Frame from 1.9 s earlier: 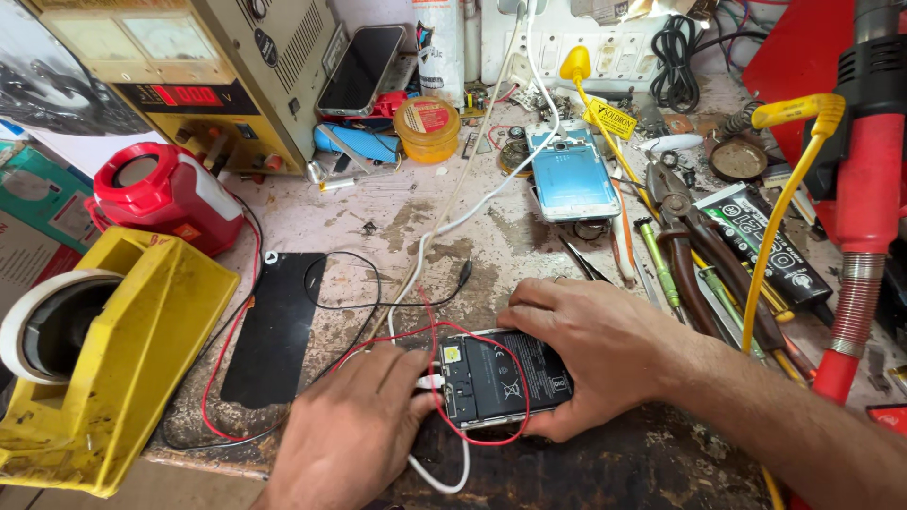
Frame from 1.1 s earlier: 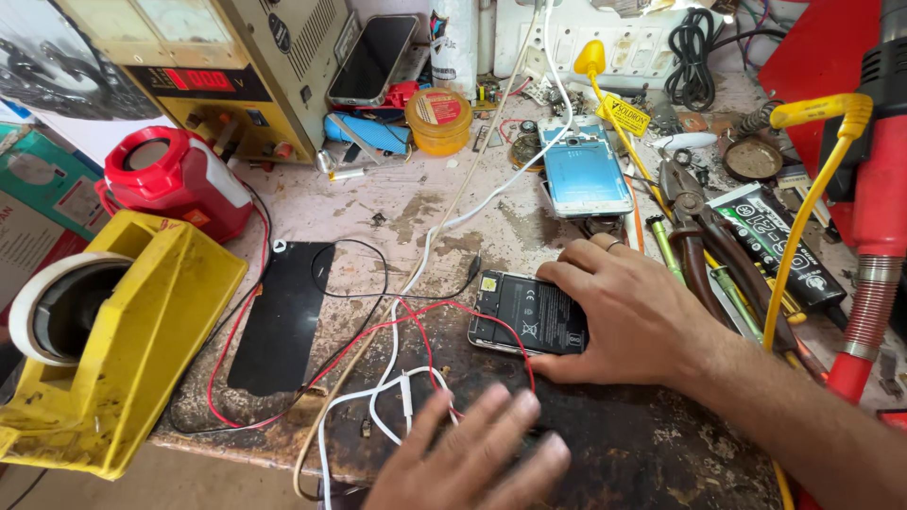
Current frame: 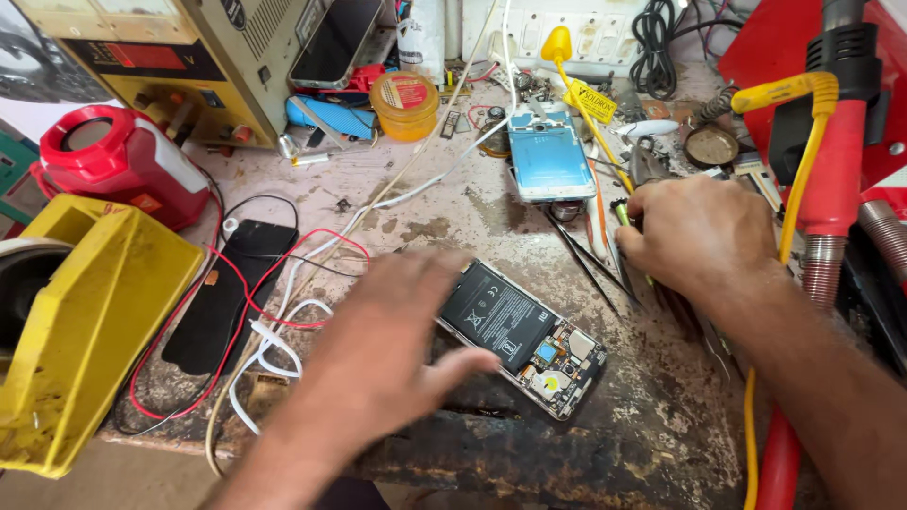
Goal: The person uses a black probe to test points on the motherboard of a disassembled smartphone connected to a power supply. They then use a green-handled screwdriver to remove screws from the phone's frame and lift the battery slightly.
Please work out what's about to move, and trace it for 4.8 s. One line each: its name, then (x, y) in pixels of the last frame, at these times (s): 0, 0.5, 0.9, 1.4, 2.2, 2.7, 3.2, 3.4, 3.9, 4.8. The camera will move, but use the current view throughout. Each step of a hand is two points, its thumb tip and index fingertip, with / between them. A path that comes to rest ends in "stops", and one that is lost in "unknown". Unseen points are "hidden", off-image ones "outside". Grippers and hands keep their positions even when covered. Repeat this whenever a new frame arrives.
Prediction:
opened smartphone with black battery: (516, 339) (528, 328) (531, 326) (535, 325) stops
green-handled screwdriver: (632, 231) (647, 185) (618, 203) (609, 212) (605, 213) (606, 214) (607, 212) (606, 213) (618, 206) (591, 253)
left hand: (490, 351)/(441, 247) (594, 394)/(538, 270) (538, 407)/(526, 354) (537, 410)/(553, 348) (536, 406)/(550, 353) stops
right hand: (621, 233)/(636, 220) (658, 153)/(657, 164) (621, 172)/(618, 181) (603, 190)/(611, 179) (594, 197)/(609, 183) (595, 197)/(612, 185) (594, 198)/(610, 183) (595, 197)/(612, 187) (616, 192)/(606, 196) (549, 279)/(565, 262)

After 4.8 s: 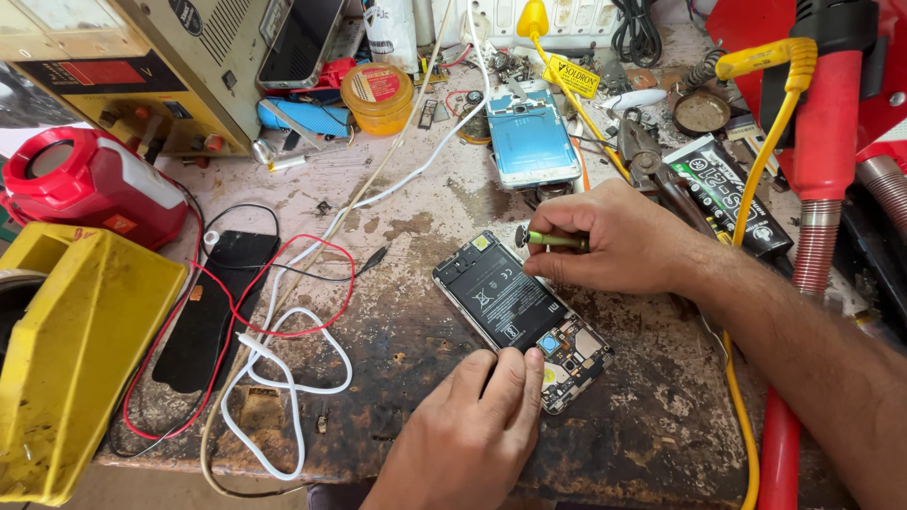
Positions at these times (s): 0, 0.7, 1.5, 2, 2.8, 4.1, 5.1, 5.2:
opened smartphone with black battery: (523, 320) (523, 323) (523, 320) (524, 320) (525, 320) (513, 303) (451, 295) (448, 297)
green-handled screwdriver: (570, 242) (568, 243) (565, 247) (565, 247) (565, 245) (602, 191) (535, 203) (541, 199)
left hand: (526, 409)/(531, 351) (523, 415)/(539, 355) (521, 405)/(533, 353) (519, 411)/(533, 355) (514, 389)/(525, 340) (563, 376)/(517, 299) (468, 351)/(512, 250) (468, 351)/(510, 251)
right hand: (531, 272)/(547, 253) (530, 269)/(548, 249) (530, 273)/(542, 252) (530, 273)/(543, 252) (529, 273)/(540, 251) (584, 144)/(566, 156) (517, 236)/(539, 143) (521, 231)/(545, 141)

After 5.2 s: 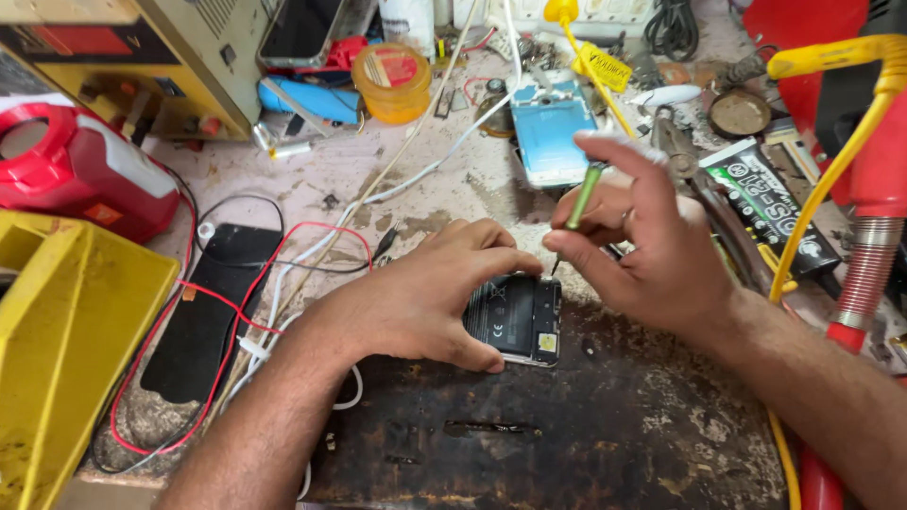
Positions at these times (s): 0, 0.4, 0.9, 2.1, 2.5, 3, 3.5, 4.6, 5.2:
green-handled screwdriver: (578, 210) (575, 212) (574, 213) (565, 234) (565, 240) (567, 239) (567, 237) (551, 247) (544, 265)
right hand: (553, 244)/(588, 145) (550, 241)/(585, 148) (552, 246)/(581, 149) (569, 252)/(565, 194) (574, 233)/(549, 211) (584, 224)/(557, 198) (580, 232)/(566, 220) (558, 231)/(539, 199) (542, 272)/(521, 242)

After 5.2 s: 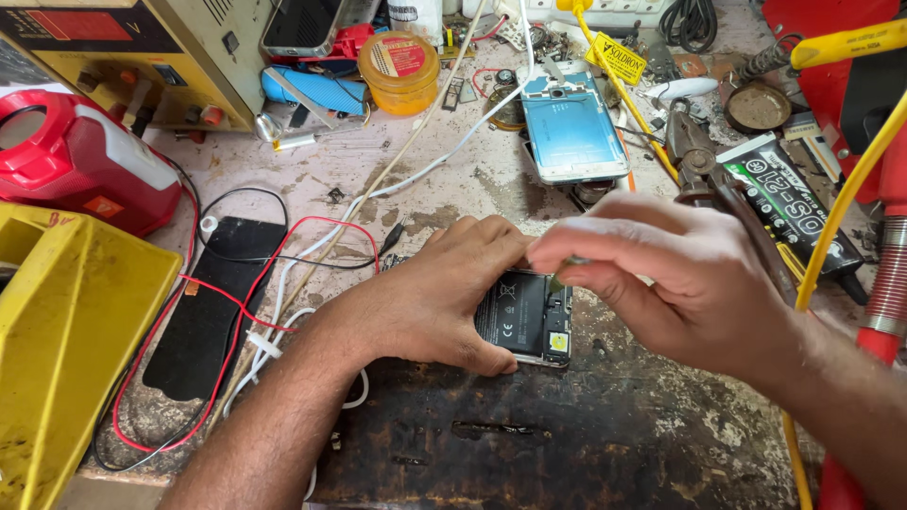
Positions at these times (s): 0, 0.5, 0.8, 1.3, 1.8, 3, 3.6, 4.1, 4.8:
green-handled screwdriver: (565, 266) (572, 267) (567, 261) (575, 249) (577, 251) (568, 277) (570, 262) (569, 268) (590, 243)
left hand: (499, 373)/(542, 252) (502, 372)/(550, 238) (534, 384)/(550, 265) (538, 385)/(554, 257) (537, 386)/(548, 245) (533, 390)/(550, 268) (533, 389)/(556, 275) (534, 388)/(554, 262) (532, 379)/(545, 258)
right hand: (564, 274)/(542, 241) (580, 268)/(557, 247) (575, 276)/(546, 260) (570, 279)/(545, 223) (583, 258)/(561, 186) (565, 306)/(527, 256) (572, 280)/(541, 241) (577, 296)/(547, 255) (601, 249)/(571, 193)

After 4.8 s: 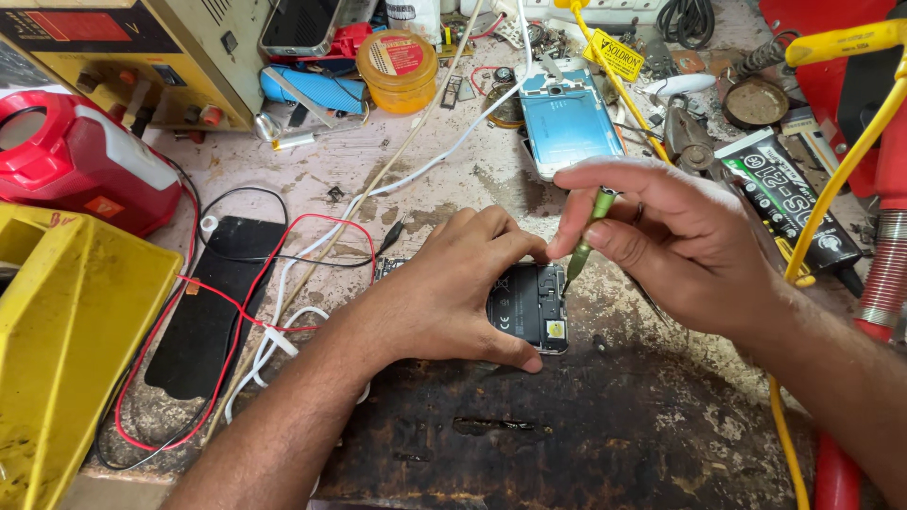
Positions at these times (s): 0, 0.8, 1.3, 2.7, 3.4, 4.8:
green-handled screwdriver: (588, 237) (592, 232) (587, 241) (580, 260) (579, 254) (568, 294)
left hand: (531, 373)/(543, 253) (531, 375)/(551, 256) (529, 376)/(556, 253) (527, 372)/(549, 255) (528, 372)/(545, 247) (529, 377)/(567, 307)
right hand: (599, 242)/(568, 186) (595, 230)/(573, 174) (590, 238)/(566, 181) (583, 275)/(552, 245) (596, 256)/(559, 238) (580, 280)/(549, 266)

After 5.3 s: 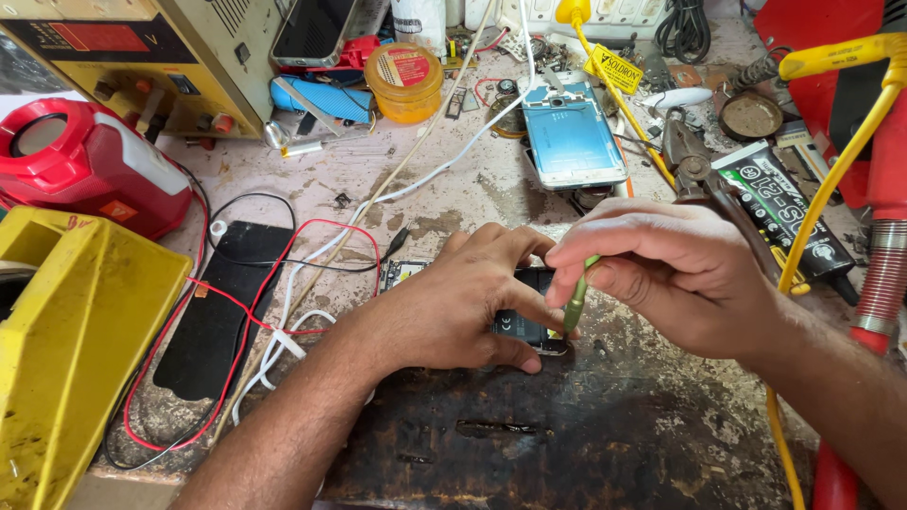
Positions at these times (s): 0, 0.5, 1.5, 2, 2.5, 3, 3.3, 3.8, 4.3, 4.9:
opened smartphone with black battery: (475, 307) (475, 308) (472, 307) (473, 305) (474, 305) (474, 308) (474, 307) (476, 306) (480, 305) (470, 264)
green-handled screwdriver: (578, 295) (577, 294) (569, 312) (572, 318) (579, 294) (587, 271) (599, 269) (616, 266) (630, 263) (634, 227)
left hand: (529, 384)/(567, 341) (531, 383)/(569, 341) (528, 376)/(560, 235) (533, 377)/(567, 250) (533, 376)/(569, 247) (533, 378)/(561, 238) (515, 371)/(533, 258) (516, 367)/(532, 259) (517, 360)/(540, 264) (504, 234)/(513, 226)
right hand: (587, 276)/(557, 257) (589, 275)/(559, 252) (582, 333)/(537, 315) (593, 341)/(555, 313) (604, 338)/(566, 321) (613, 259)/(567, 250) (575, 340)/(548, 293) (567, 355)/(541, 310) (607, 259)/(572, 251) (617, 234)/(592, 207)

